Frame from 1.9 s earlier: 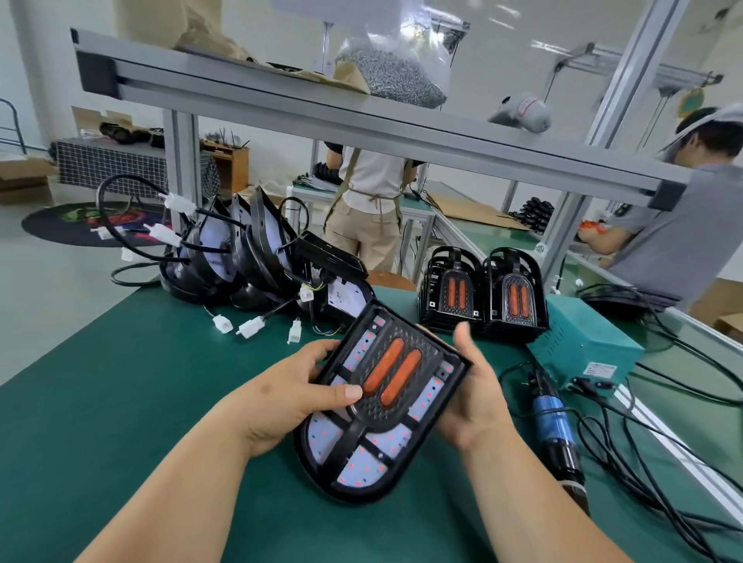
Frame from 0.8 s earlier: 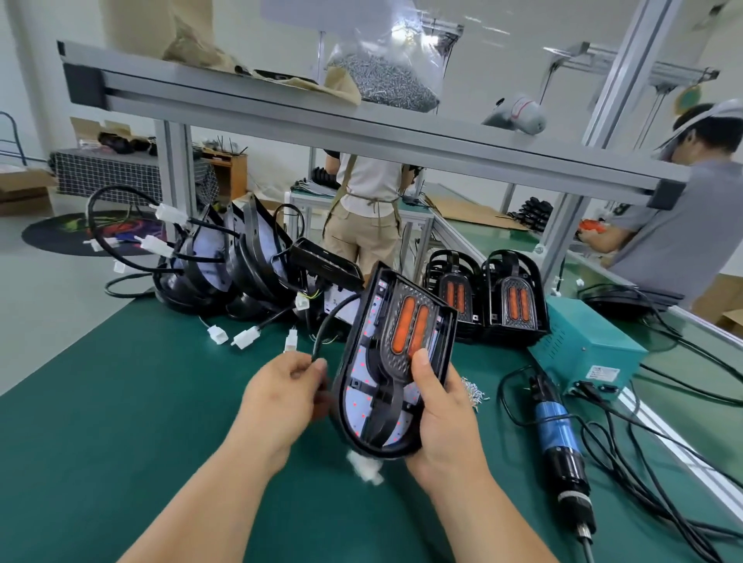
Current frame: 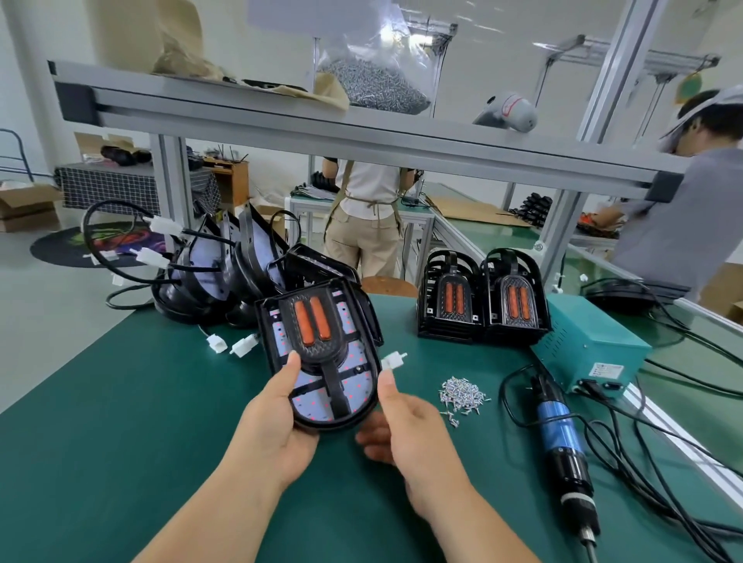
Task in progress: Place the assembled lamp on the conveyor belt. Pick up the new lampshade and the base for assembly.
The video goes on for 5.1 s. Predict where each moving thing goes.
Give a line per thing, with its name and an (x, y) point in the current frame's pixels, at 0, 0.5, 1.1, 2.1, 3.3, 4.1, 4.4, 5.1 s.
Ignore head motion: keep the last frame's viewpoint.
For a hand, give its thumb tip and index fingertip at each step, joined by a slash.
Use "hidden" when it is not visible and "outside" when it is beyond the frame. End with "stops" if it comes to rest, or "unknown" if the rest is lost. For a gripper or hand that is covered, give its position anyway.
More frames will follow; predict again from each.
assembled black lamp with orange strips: (320, 354) (366, 376) (462, 359) hidden hidden hidden hidden hidden
left hand: (302, 356)/(329, 353) (344, 365)/(369, 362) (412, 347)/(450, 336) unknown
right hand: (379, 373)/(354, 410) (405, 374)/(379, 366) (498, 362)/(467, 365) unknown

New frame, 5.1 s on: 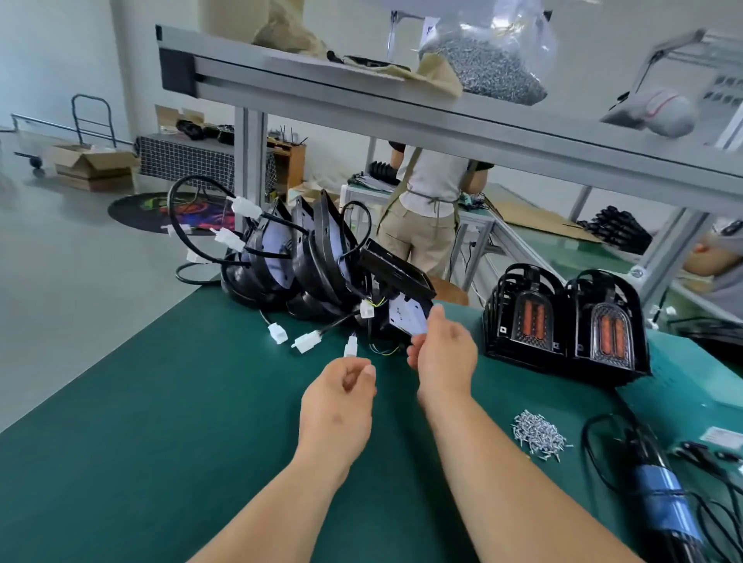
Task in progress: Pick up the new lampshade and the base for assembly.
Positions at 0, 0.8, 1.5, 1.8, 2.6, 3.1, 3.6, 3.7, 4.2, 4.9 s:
black lamp base with white LED board and cable: (397, 273) (441, 291) (421, 442) (421, 464) (442, 381) (406, 402) (407, 414) (410, 416) (426, 416) (424, 418)
black lampshade cover with orange strips: (529, 313) (529, 313) (529, 313) (529, 313) (529, 313) (529, 313) (529, 313) (528, 306) (527, 306) (461, 329)
left hand: (362, 364)/(370, 363) (357, 362)/(371, 364) (341, 324)/(373, 356) (394, 443)/(398, 391) (229, 294)/(227, 278) (395, 369)/(416, 383) (390, 402)/(394, 384) (391, 402)/(393, 380) (403, 382)/(419, 377) (388, 357)/(425, 368)
right hand: (438, 307)/(423, 333) (469, 325)/(459, 321) (477, 383)/(480, 397) (485, 353)/(461, 372) (462, 369)/(436, 367) (441, 371)/(424, 383) (503, 312)/(511, 332) (515, 303)/(529, 323) (508, 313)/(544, 322) (492, 356)/(472, 295)

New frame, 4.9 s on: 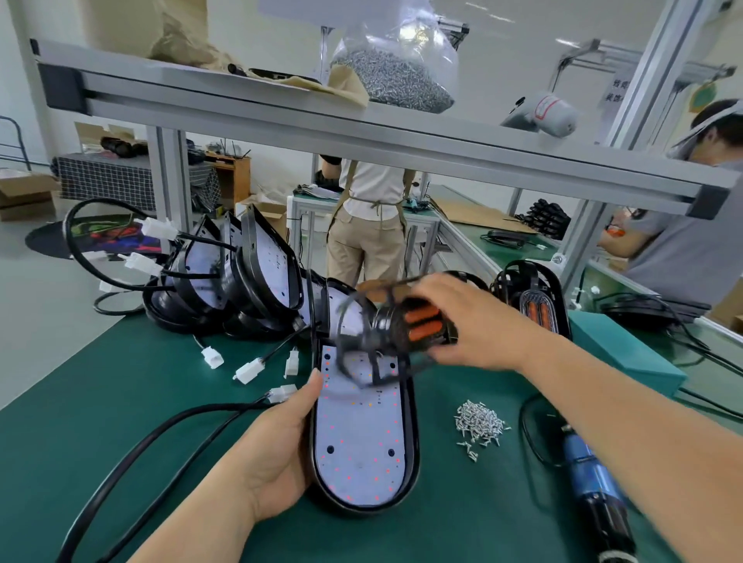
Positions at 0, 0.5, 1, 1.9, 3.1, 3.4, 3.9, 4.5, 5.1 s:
black lamp base with white LED board and cable: (363, 424) (361, 432) (358, 418) (354, 419) (353, 470) (359, 464) (372, 463) (380, 465) (373, 463)
black lampshade cover with orange strips: (398, 330) (364, 414) (356, 397) (360, 399) (354, 444) (366, 439) (378, 443) (388, 442) (382, 443)
left hand: (321, 368)/(362, 374) (321, 366)/(367, 385) (346, 408)/(349, 377) (351, 410)/(353, 380) (263, 365)/(273, 364) (340, 407)/(355, 407) (370, 433)/(345, 388) (378, 457)/(344, 370) (358, 457)/(348, 381)
right hand: (427, 353)/(403, 296) (383, 378)/(318, 373) (414, 343)/(424, 314) (359, 438)/(372, 411) (357, 434)/(368, 423) (373, 419)/(391, 433) (451, 384)/(473, 409) (539, 432)/(584, 454) (562, 420)/(613, 457)

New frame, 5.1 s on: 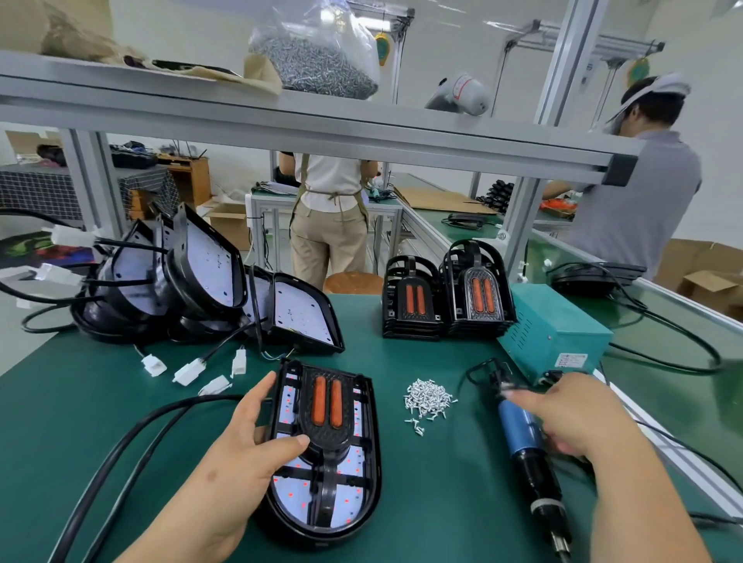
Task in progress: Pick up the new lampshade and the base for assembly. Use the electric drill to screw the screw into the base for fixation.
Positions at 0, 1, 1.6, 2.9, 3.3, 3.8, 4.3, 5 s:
black lamp base with white LED board and cable: (323, 450) (319, 450) (315, 450) (296, 445) stops
blue and black electric screwdriver: (524, 436) (596, 375) (641, 401) (663, 383) (613, 391) (594, 394) (598, 391) (600, 386)
left hand: (302, 446)/(287, 373) (301, 447)/(288, 374) (303, 425)/(282, 379) (488, 360)/(490, 368) (422, 393)/(431, 391) (423, 394)/(423, 369) (421, 394)/(424, 370) (411, 399)/(421, 384)
right hand: (502, 387)/(546, 415) (601, 330)/(568, 335) (668, 370)/(647, 371) (649, 374)/(616, 356) (595, 368)/(572, 363) (587, 363)/(562, 364) (590, 360)/(566, 362) (587, 349)/(570, 355)

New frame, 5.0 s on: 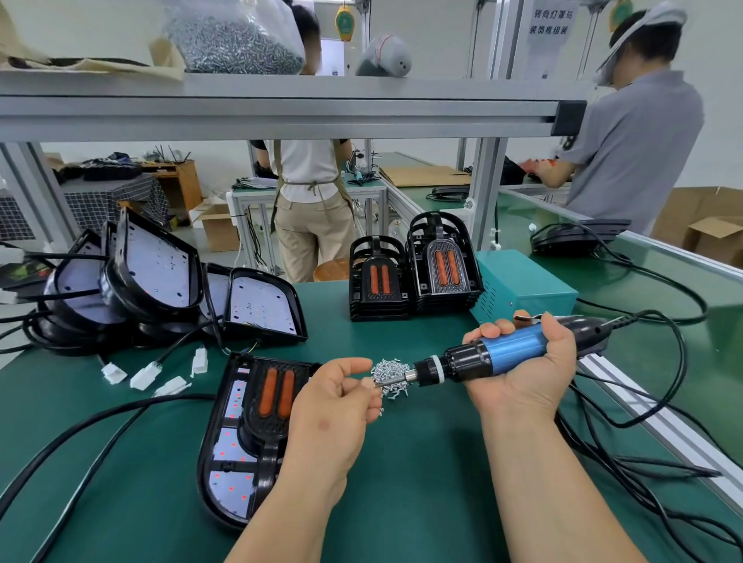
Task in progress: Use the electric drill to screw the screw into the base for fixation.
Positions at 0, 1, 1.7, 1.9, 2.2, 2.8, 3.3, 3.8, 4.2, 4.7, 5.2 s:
black lamp base with white LED board and cable: (255, 441) (269, 442) (277, 442) (277, 442) (277, 442) (271, 442) (269, 441) (267, 439) (264, 439) (262, 436) (260, 431)
blue and black electric screwdriver: (511, 349) (505, 352) (433, 301) (410, 305) (407, 307) (391, 306) (365, 306) (364, 306) (365, 307) (419, 310) (478, 371)
small silver screw: (377, 384) (366, 385) (326, 370) (319, 379) (316, 379) (309, 380) (295, 383) (296, 384) (298, 384) hidden hidden
left hand: (362, 380)/(370, 364) (259, 381)/(228, 369) (276, 414)/(263, 375) (276, 412)/(262, 371) (277, 413)/(265, 373) (276, 414)/(269, 379) (278, 411)/(269, 373) (282, 409)/(270, 373) (281, 408)/(270, 372) (277, 405)/(270, 374) (256, 367)/(213, 347)
right hand: (534, 311)/(519, 319) (527, 315)/(513, 325) (434, 258)/(438, 268) (405, 264)/(415, 273) (403, 265)/(415, 272) (389, 262)/(398, 272) (359, 262)/(360, 281) (357, 262)/(357, 281) (358, 265)/(359, 287) (413, 266)/(425, 272) (468, 329)/(475, 349)

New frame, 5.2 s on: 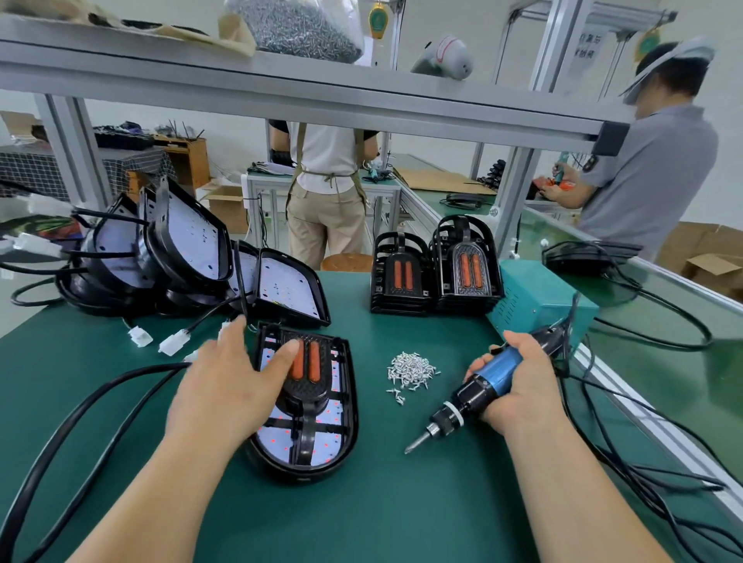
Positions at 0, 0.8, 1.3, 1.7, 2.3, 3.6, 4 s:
black lamp base with white LED board and cable: (302, 403) (323, 390) (323, 390) (323, 390) (323, 390) (323, 390) (299, 407)
black lampshade cover with orange strips: (304, 384) (317, 375) (317, 375) (317, 375) (317, 375) (317, 375) (303, 385)
blue and black electric screwdriver: (499, 371) (496, 370) (522, 359) (524, 355) (527, 352) (523, 354) (486, 350)
small silver screw: hidden hidden (388, 382) (394, 373) (394, 377) (384, 375) (343, 399)
left hand: (293, 343)/(247, 320) (395, 380)/(407, 388) (379, 371)/(391, 354) (384, 370)/(394, 345) (382, 371)/(395, 342) (260, 316)/(255, 314) (282, 353)/(313, 377)
right hand: (494, 330)/(498, 350) (495, 330)/(495, 348) (539, 323)/(525, 335) (543, 318)/(527, 331) (546, 313)/(530, 324) (545, 317)/(529, 328) (506, 307)/(492, 321)

